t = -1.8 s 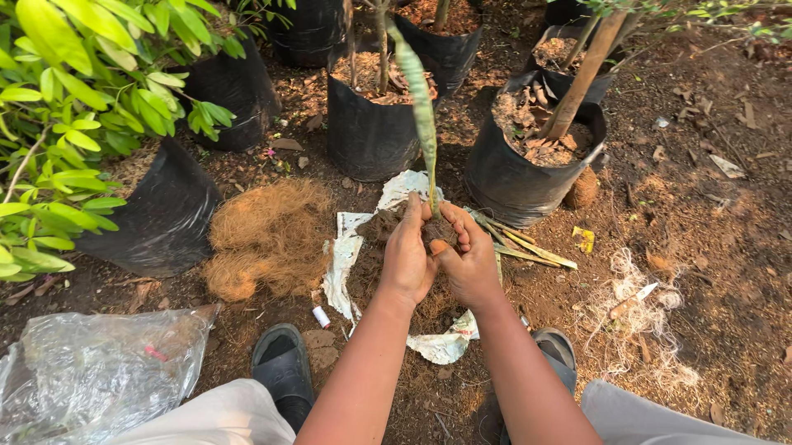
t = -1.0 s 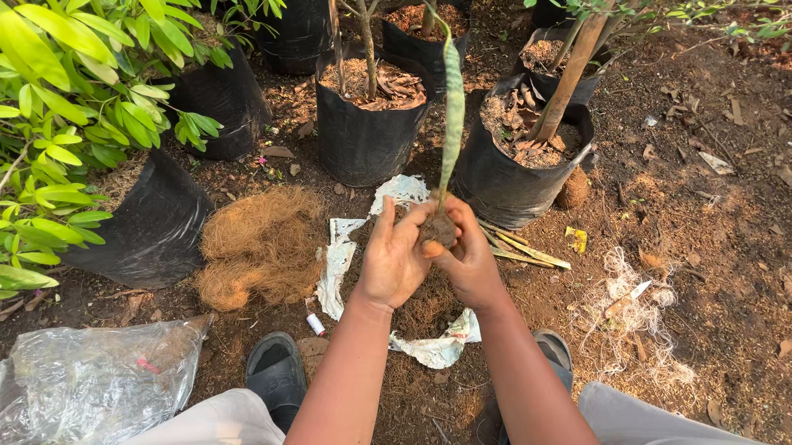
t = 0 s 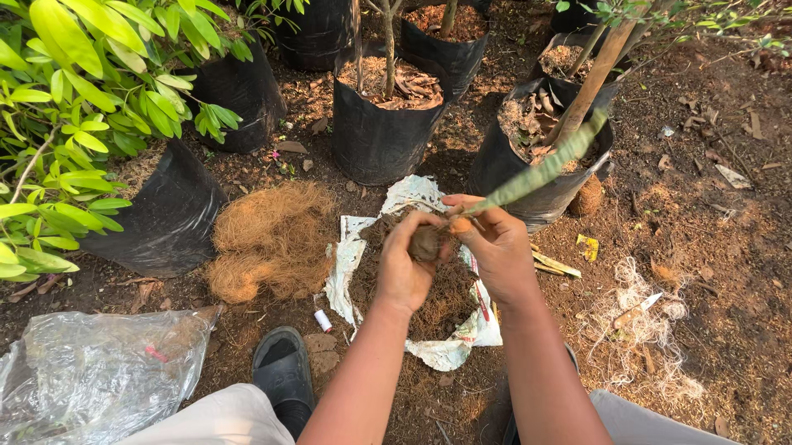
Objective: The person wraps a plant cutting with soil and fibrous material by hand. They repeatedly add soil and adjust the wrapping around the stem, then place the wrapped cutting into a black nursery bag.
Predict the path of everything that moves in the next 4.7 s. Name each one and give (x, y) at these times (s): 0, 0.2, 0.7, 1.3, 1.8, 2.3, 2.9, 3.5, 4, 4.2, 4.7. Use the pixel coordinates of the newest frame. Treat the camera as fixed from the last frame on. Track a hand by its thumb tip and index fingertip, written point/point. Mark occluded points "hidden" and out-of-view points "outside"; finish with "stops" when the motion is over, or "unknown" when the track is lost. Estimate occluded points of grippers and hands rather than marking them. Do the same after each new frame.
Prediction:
snake plant cutting with soil ball: (507, 193) (501, 178) (452, 163) (425, 163) (386, 166) (487, 155) (436, 159) (405, 174) (396, 181) (399, 170) (444, 174)
left hand: (417, 213)/(433, 225) (436, 235)/(440, 241) (413, 230)/(434, 217) (401, 213)/(424, 239) (404, 221)/(425, 207) (425, 227)/(442, 206) (460, 226)/(470, 222) (440, 219)/(447, 219) (449, 227)/(454, 223) (446, 220)/(447, 209) (468, 232)/(465, 225)
right hand: (454, 224)/(451, 205) (457, 223)/(452, 205) (427, 241)/(433, 207) (419, 249)/(426, 244) (408, 248)/(423, 207) (437, 235)/(451, 228) (435, 237)/(433, 237) (433, 247)/(436, 244) (443, 240)/(445, 239) (437, 247)/(439, 227) (474, 229)/(458, 232)

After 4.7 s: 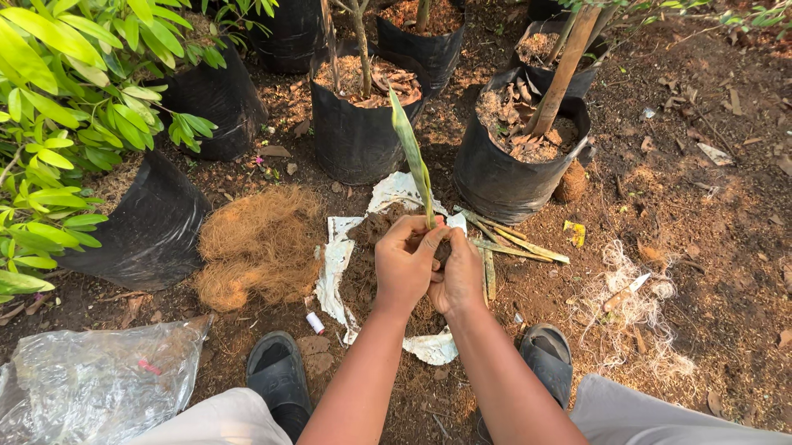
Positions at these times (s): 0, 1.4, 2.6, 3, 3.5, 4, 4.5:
snake plant cutting with soil ball: (418, 173) (413, 184) (430, 213) (445, 219) (367, 174) (328, 191) (351, 206)
left hand: (444, 228)/(441, 222) (447, 236)/(433, 227) (458, 245)/(434, 243) (470, 254)/(446, 248) (405, 224)/(413, 220) (362, 235)/(371, 249) (387, 242)/(391, 244)
right hand: (453, 226)/(437, 230) (461, 217)/(435, 226) (453, 218)/(430, 225) (460, 224)/(441, 233) (461, 221)/(437, 234) (463, 249)/(458, 252) (450, 265)/(448, 252)

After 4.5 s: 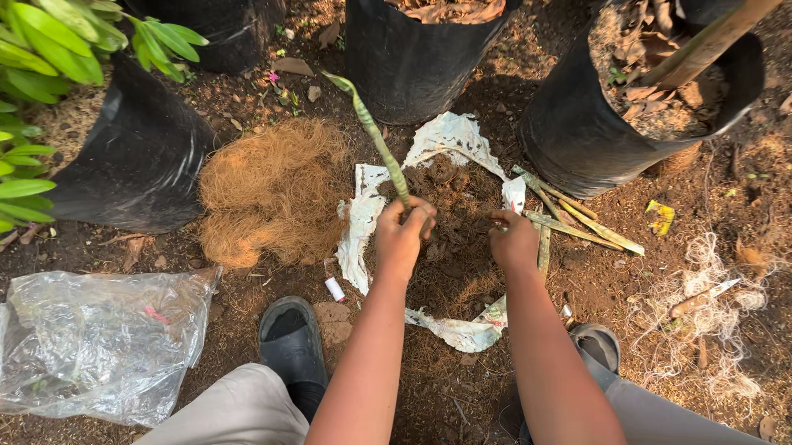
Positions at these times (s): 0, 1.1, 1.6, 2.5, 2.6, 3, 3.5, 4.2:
snake plant cutting with soil ball: (386, 157) (412, 156) (436, 155) (419, 130) (429, 129) (436, 120) (482, 108) (473, 111)
clump of damp soil: hidden (501, 230) (498, 226) (543, 203) (535, 209) (517, 208) (509, 222) (509, 227)
left hand: (427, 209)/(432, 212) (444, 226)/(455, 208) (480, 260)/(470, 222) (444, 228)/(455, 196) (452, 229)/(459, 189) (451, 216)/(468, 193) (474, 208)/(481, 187) (476, 212)/(487, 203)
right hand: (493, 233)/(493, 216) (516, 233)/(502, 217) (496, 238)/(497, 214) (536, 213)/(540, 186) (528, 214)/(531, 191) (512, 208)/(511, 202) (491, 227)/(508, 223) (490, 229)/(494, 215)

